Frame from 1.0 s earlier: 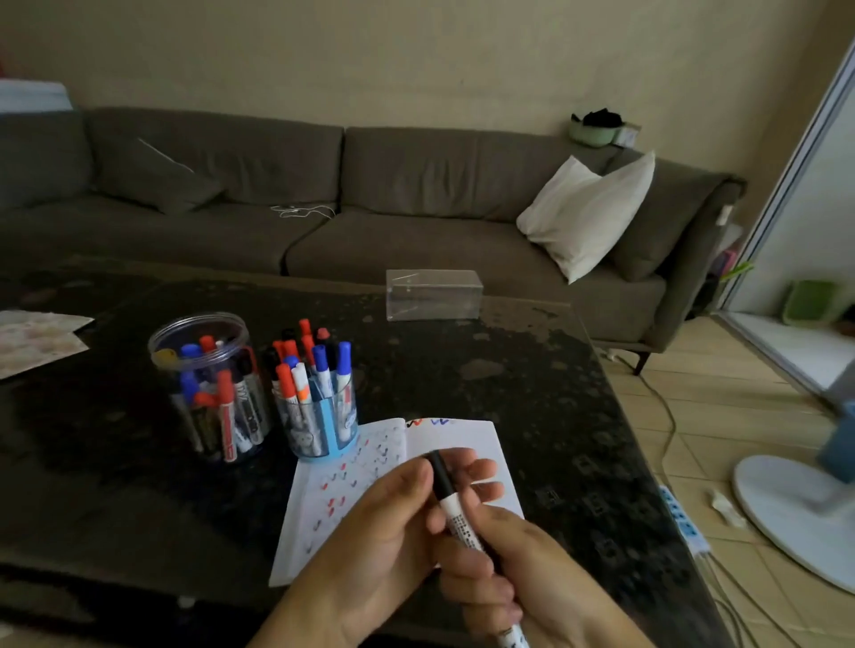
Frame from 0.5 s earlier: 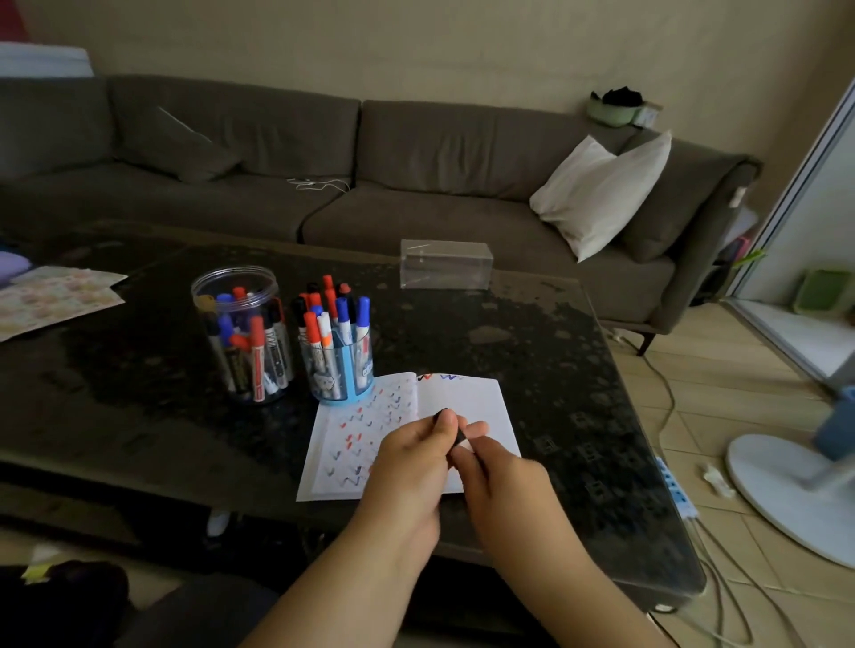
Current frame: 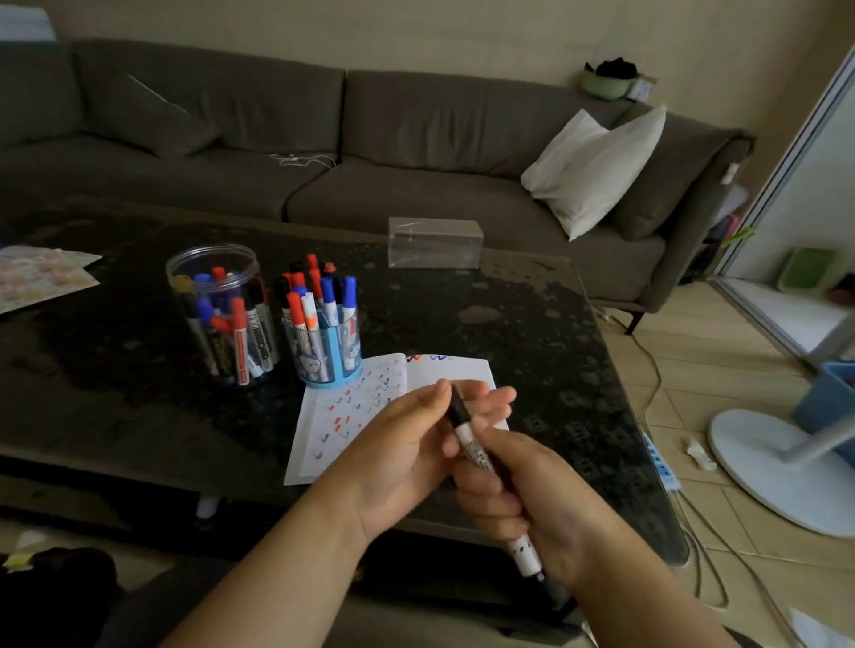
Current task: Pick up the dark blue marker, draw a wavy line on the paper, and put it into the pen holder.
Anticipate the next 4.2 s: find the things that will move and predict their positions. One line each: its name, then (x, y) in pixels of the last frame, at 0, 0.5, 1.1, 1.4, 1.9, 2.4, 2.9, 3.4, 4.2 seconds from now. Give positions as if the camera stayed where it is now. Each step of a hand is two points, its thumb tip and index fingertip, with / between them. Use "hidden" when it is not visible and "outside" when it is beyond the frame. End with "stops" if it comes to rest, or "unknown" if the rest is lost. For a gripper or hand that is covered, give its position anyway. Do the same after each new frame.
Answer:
white marker with dark tip: (493, 481) (470, 439) (514, 393) (502, 347) (494, 342) (494, 343) (510, 341) (532, 346) (570, 399)
dark marker cap: (456, 408) (437, 395) (425, 386) (445, 380) (442, 380) (442, 381) (439, 378) (412, 349) (453, 426)
left hand: (452, 379)/(493, 394) (375, 328)/(399, 346) (433, 387)/(427, 380) (450, 377)/(447, 373) (447, 376)/(445, 379) (445, 377)/(443, 379) (445, 374)/(442, 372) (406, 342)/(414, 343) (447, 426)/(477, 425)
right hand: (466, 415)/(449, 450) (466, 440)/(446, 467) (485, 394)/(472, 377) (485, 323)/(467, 339) (465, 338)/(471, 348) (464, 343)/(472, 352) (479, 335)/(481, 343) (495, 331)/(493, 349) (497, 383)/(516, 421)

